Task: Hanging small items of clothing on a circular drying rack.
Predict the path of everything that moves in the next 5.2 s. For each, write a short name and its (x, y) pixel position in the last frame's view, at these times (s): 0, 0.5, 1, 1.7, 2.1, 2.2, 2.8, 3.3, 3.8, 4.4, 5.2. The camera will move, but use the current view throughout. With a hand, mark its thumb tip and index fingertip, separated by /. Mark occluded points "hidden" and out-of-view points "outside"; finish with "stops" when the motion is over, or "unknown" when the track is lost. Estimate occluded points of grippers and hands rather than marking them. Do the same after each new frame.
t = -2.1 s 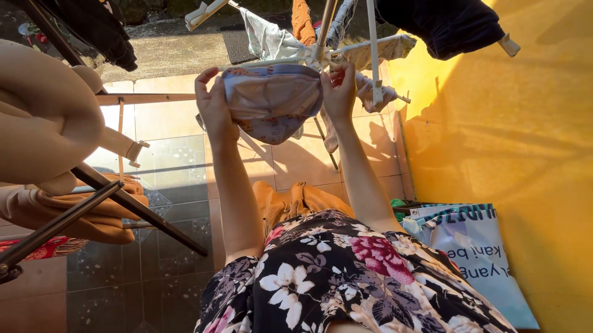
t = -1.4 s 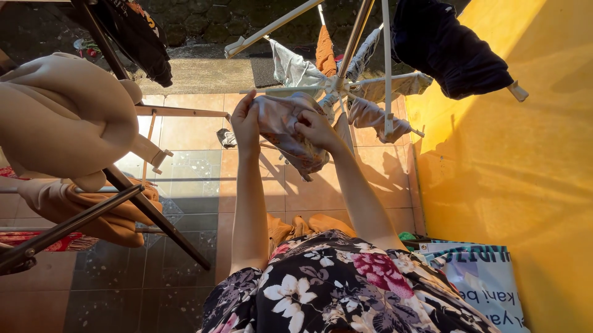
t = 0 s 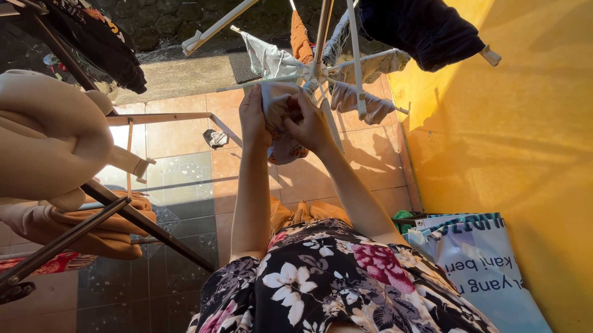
light blue small garment: (281, 120) (266, 132) (291, 115) (260, 142) (291, 148) (299, 144) (270, 137) (276, 121) (296, 119) (266, 119) (281, 66)
left hand: (252, 86)/(264, 88) (236, 98)/(236, 94) (272, 114)/(264, 104) (243, 103)/(252, 106) (268, 126)/(250, 117) (273, 128)/(269, 125) (250, 107)/(258, 99) (258, 126)/(258, 117) (254, 148)/(248, 144) (224, 133)/(217, 124) (243, 71)/(237, 60)
right hand: (284, 119)/(289, 103) (283, 112)/(278, 115) (304, 102)/(292, 88) (271, 135)/(273, 120) (274, 108)/(273, 115) (277, 105)/(275, 111) (277, 125)/(272, 121) (296, 80)/(295, 82) (332, 59)/(331, 58) (307, 84)/(314, 79) (290, 34)/outside

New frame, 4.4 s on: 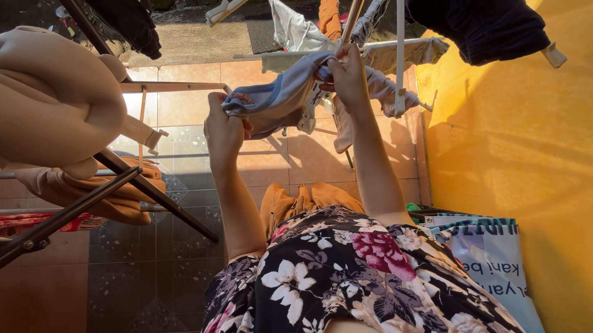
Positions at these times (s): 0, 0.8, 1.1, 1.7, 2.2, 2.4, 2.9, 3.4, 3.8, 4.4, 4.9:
light blue small garment: (280, 97) (301, 43) outside (342, 28) (349, 75) stops
pale gray garment with red trim: hidden hidden hidden hidden hidden hidden hidden outside outside outside (396, 329)
circular drying rack with white arms: (343, 48) (343, 48) (347, 26) outside (360, 285) stops
left hand: (235, 108)/(229, 98) (261, 44)/(255, 31) outside (319, 44)/(316, 31) (359, 92)/(367, 67) (328, 72)/(331, 58) (298, 123)/(294, 107) (300, 194)/(294, 175) (346, 256)/(342, 235) (466, 325)/(462, 309) outside/(449, 321)
right hand: (327, 64)/(335, 59) (315, 7)/outside unknown

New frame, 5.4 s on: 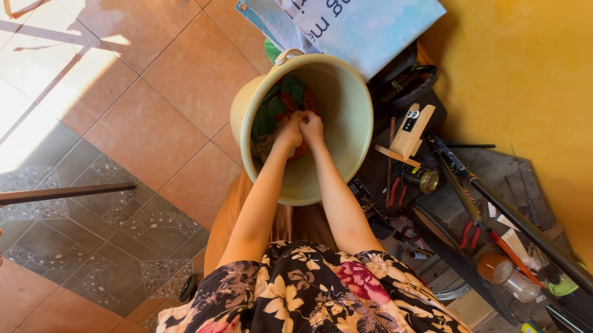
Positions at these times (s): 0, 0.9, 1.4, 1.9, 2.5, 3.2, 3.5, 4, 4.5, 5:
pale gray garment with red trim: (278, 143) (97, 121) outside outside outside outside outside outside outside outside
left hand: (298, 132)/(293, 110) (10, 189)/outside outside outside outside outside outside outside outside outside
right hand: (299, 117)/(299, 113) (102, 173)/(51, 159) outside outside outside outside outside outside outside outside

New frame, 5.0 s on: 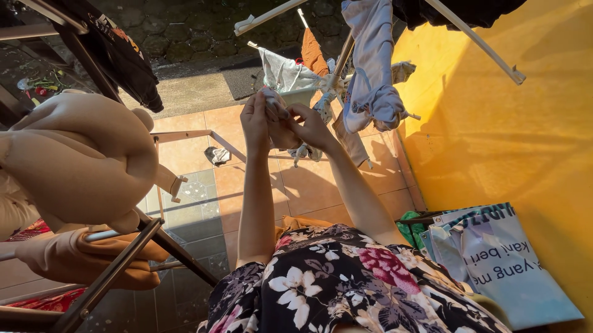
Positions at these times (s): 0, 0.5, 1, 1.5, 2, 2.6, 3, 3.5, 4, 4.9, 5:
pale gray garment with red trim: (281, 122) (296, 117) (295, 129) (290, 134) (287, 128) (298, 132) (294, 138) (292, 146) (295, 136) stops
left hand: (263, 95)/(271, 96) (276, 112)/(264, 89) (291, 115)/(284, 114) (275, 99)/(285, 108) (284, 106)/(281, 101) (295, 114)/(285, 108) (280, 114)/(286, 113) (287, 110)/(293, 114) (281, 108)/(281, 119) (292, 113)/(290, 115) (287, 111)/(288, 113)
right hand: (285, 121)/(284, 116) (306, 81)/(302, 90) (296, 90)/(292, 100) (289, 108)/(294, 102) (293, 103)/(294, 105) (312, 93)/(308, 99) (309, 99)/(312, 103) (292, 132)/(291, 123) (297, 117)/(298, 115) (307, 101)/(307, 104) (307, 101)/(306, 104)

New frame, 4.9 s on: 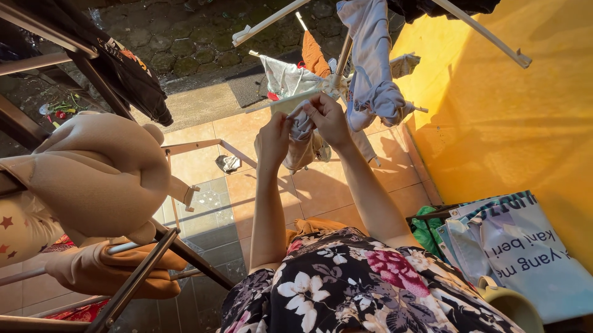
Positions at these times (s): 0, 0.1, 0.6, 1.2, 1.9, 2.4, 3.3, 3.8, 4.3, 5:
pale gray garment with red trim: (298, 141) (298, 141) (295, 149) (284, 139) (289, 142) (289, 141) (292, 139) (298, 150) (289, 154) (286, 151)
left hand: (291, 119)/(289, 121) (287, 117)/(287, 119) (276, 111)/(281, 111) (256, 112)/(259, 111) (274, 112)/(277, 114) (273, 113)/(277, 115) (282, 116)/(282, 109) (301, 139)/(293, 113) (289, 140)/(287, 133) (285, 140)/(281, 138)
right hand: (305, 105)/(306, 108) (305, 105)/(305, 108) (298, 116)/(303, 115) (295, 138)/(304, 132) (288, 136)/(286, 123) (295, 135)/(290, 133) (297, 128)/(299, 121) (300, 128)/(306, 125) stops

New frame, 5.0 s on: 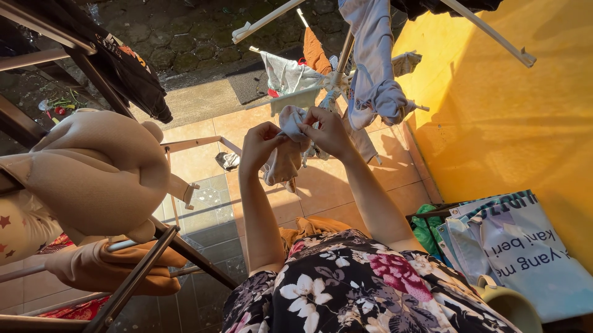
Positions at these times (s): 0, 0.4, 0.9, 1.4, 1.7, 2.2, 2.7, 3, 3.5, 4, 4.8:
pale gray garment with red trim: (287, 148) (284, 145) (297, 136) (291, 146) (288, 152) (285, 153) (287, 151) (290, 157) (285, 152) (281, 141) (285, 144)
left hand: (286, 137)/(282, 136) (268, 135)/(265, 136) (307, 137)/(288, 122) (291, 123)/(291, 119) (272, 115)/(279, 115) (266, 113)/(276, 114) (288, 125)/(284, 115) (288, 136)/(283, 125) (269, 128)/(270, 125) (276, 137)/(272, 108) (277, 127)/(283, 122)
right hand: (299, 126)/(307, 125) (314, 101)/(320, 106) (302, 104)/(304, 110) (303, 120)/(303, 111) (295, 134)/(294, 123) (292, 139)/(297, 133) (297, 128)/(300, 123) (297, 127)/(304, 128) (300, 117)/(301, 123) (286, 130)/(284, 131) (297, 126)/(294, 110)

